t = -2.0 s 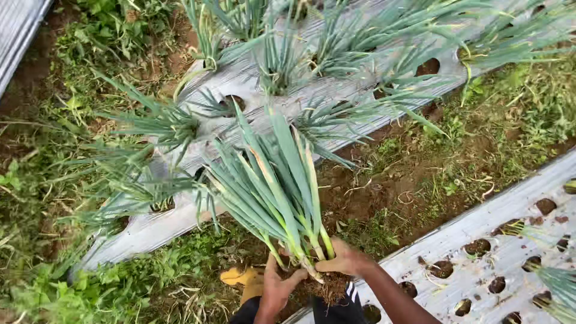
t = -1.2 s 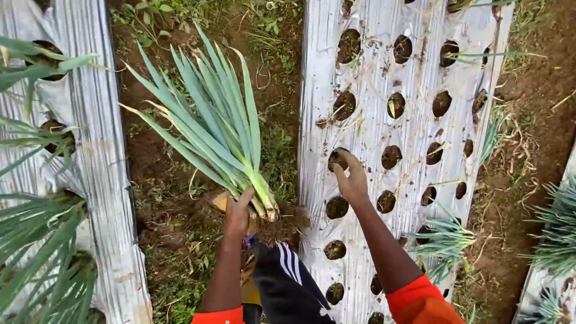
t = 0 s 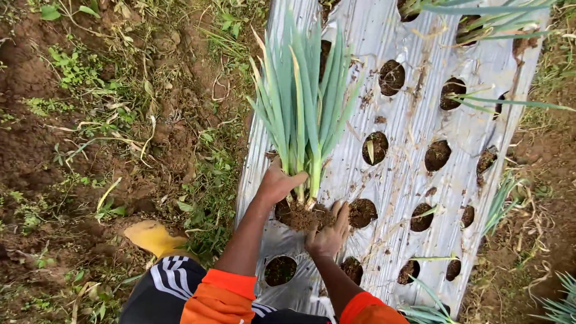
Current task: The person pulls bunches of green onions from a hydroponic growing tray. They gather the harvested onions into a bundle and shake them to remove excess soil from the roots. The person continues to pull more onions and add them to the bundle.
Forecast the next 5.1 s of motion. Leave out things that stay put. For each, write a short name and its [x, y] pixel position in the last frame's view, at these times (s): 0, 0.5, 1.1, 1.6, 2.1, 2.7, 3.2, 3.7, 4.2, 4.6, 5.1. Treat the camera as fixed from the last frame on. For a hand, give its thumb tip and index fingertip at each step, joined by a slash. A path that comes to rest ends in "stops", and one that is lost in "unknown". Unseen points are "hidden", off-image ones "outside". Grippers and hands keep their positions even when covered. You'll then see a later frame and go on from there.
large bunch of green onions: [300, 121] [343, 150] [342, 168] [274, 198] outside outside outside outside outside outside outside
smaller bunch of green onions: hidden hidden hidden [376, 248] [329, 152] [313, 112] outside hidden outside outside outside
left hand: [310, 176]/[278, 161] [328, 192]/[301, 160] [321, 234]/[297, 207] [307, 295]/[220, 273] outside outside outside outside outside outside outside
right hand: [316, 219]/[338, 203] [307, 219]/[333, 197] [336, 221]/[347, 199] [282, 238]/[269, 232] [290, 187]/[326, 163] [282, 148]/[304, 136] [34, 300]/[43, 225] outside outside outside outside

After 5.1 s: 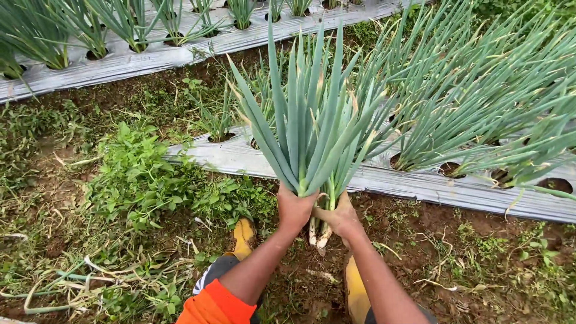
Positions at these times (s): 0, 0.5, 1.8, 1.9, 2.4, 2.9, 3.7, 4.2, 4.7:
large bunch of green onions: [300, 140] [272, 138] [247, 140] [247, 140] [247, 140] [247, 141] [247, 141] [241, 144] [226, 151]
smaller bunch of green onions: [345, 157] [359, 152] [415, 162] [415, 161] [421, 161] [421, 161] [426, 163] [425, 163] [414, 159]
left hand: [318, 196]/[301, 179] [305, 196]/[288, 180] [298, 184]/[272, 176] [298, 184]/[272, 176] [297, 185]/[270, 178] [298, 184]/[270, 176] [297, 188]/[271, 181] [296, 187]/[272, 181] [288, 181]/[270, 183]
right hand: [303, 207]/[342, 189] [326, 198]/[361, 188] [370, 190]/[383, 194] [374, 192]/[385, 198] [375, 191]/[385, 196] [378, 193]/[387, 197] [374, 190]/[385, 191] [375, 195]/[386, 195] [364, 187]/[380, 189]

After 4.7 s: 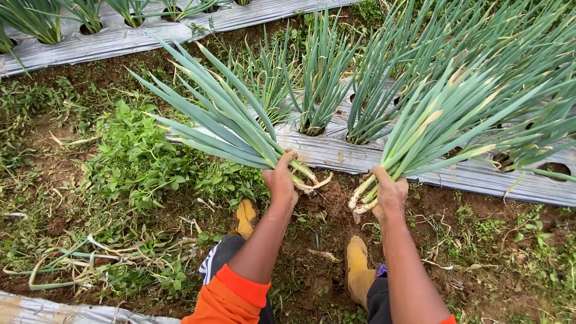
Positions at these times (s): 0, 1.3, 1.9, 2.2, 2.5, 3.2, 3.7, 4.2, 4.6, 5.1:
large bunch of green onions: [232, 128] [235, 124] [240, 126] [231, 132] [240, 128] [231, 121] [224, 124] [226, 128] [222, 135] [218, 129]
smaller bunch of green onions: [425, 137] [451, 160] [418, 155] [409, 159] [412, 157] [436, 161] [436, 154] [451, 162] [453, 159] [459, 159]
left hand: [295, 159]/[276, 162] [300, 155]/[281, 162] [292, 159]/[274, 159] [286, 158]/[272, 164] [293, 155]/[279, 164] [299, 152]/[280, 156] [290, 147]/[270, 157] [286, 148]/[272, 155] [287, 147]/[282, 152] [283, 141]/[268, 157]
right hand: [371, 167]/[386, 169] [391, 168]/[395, 163] [369, 168]/[377, 169] [364, 166]/[377, 172] [366, 170]/[387, 175] [379, 167]/[384, 162] [369, 173]/[377, 167] [387, 167]/[393, 163] [388, 167]/[398, 162] [387, 172]/[404, 168]

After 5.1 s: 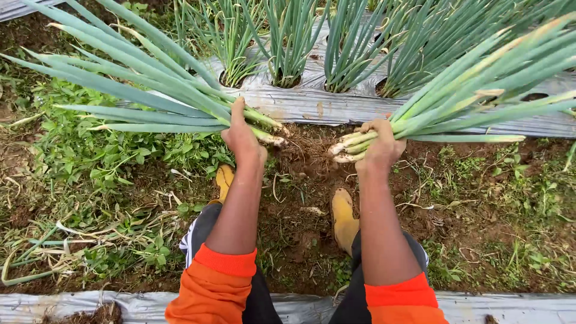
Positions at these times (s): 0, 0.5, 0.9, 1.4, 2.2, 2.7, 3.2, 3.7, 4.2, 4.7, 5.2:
large bunch of green onions: [167, 92] [205, 82] [204, 87] [205, 92] [192, 87] [206, 89] [180, 88] [178, 90] [201, 68] [179, 69] [164, 78]
smaller bunch of green onions: [445, 101] [446, 117] [460, 132] [450, 99] [456, 96] [451, 108] [456, 105] [451, 108] [458, 124] [467, 130] [466, 132]
left hand: [248, 100]/[235, 120] [281, 104]/[237, 119] [285, 114]/[240, 122] [293, 124]/[254, 123] [276, 104]/[236, 113] [286, 131]/[273, 124] [256, 117]/[241, 120] [247, 111]/[241, 109] [251, 101]/[250, 94] [242, 103]/[241, 99] [236, 98]/[239, 94]
right hand: [369, 124]/[386, 117] [386, 127]/[392, 119] [394, 131]/[404, 121] [369, 136]/[385, 134] [378, 131]/[391, 129] [370, 139]/[385, 138] [378, 136]/[391, 136] [372, 135]/[385, 130] [389, 126]/[390, 122] [402, 129]/[400, 128] [397, 132]/[396, 127]

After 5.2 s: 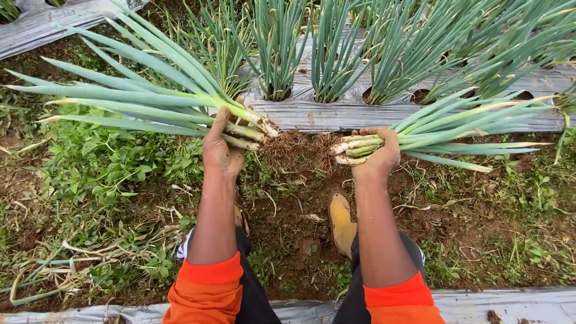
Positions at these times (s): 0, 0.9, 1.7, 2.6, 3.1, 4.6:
large bunch of green onions: [160, 95] [164, 90] [168, 104] [167, 113] [169, 111] [165, 119]
smaller bunch of green onions: [441, 128] [429, 123] [433, 108] [431, 99] [430, 100] [425, 129]
left hand: [226, 109]/[230, 106] [231, 113]/[220, 119] [257, 114]/[229, 126] [241, 126]/[224, 140] [250, 117]/[240, 124] [232, 134]/[225, 140]
right hand: [378, 132]/[378, 128] [353, 132]/[363, 138] [364, 128]/[378, 124] [351, 134]/[367, 127] [352, 135]/[366, 130] [356, 133]/[367, 127]

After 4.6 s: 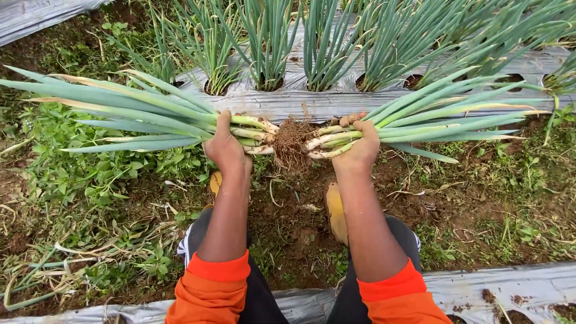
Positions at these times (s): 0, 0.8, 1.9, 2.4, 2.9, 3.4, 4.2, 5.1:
large bunch of green onions: [153, 115] [149, 111] [199, 61] [203, 58] [225, 65] [243, 65] [250, 67] [233, 69]
smaller bunch of green onions: [423, 117] [433, 116] [509, 239] [492, 265] [476, 290] [478, 285] stops
left hand: [224, 128]/[217, 135] [230, 113]/[213, 121] [259, 110]/[214, 106] [267, 112]/[222, 105] [278, 117]/[234, 110] [275, 113]/[244, 116] [282, 104]/[254, 120] [250, 105]/[267, 104]
right hand: [352, 123]/[363, 116] [366, 120]/[370, 115] [485, 273]/[514, 278] unknown

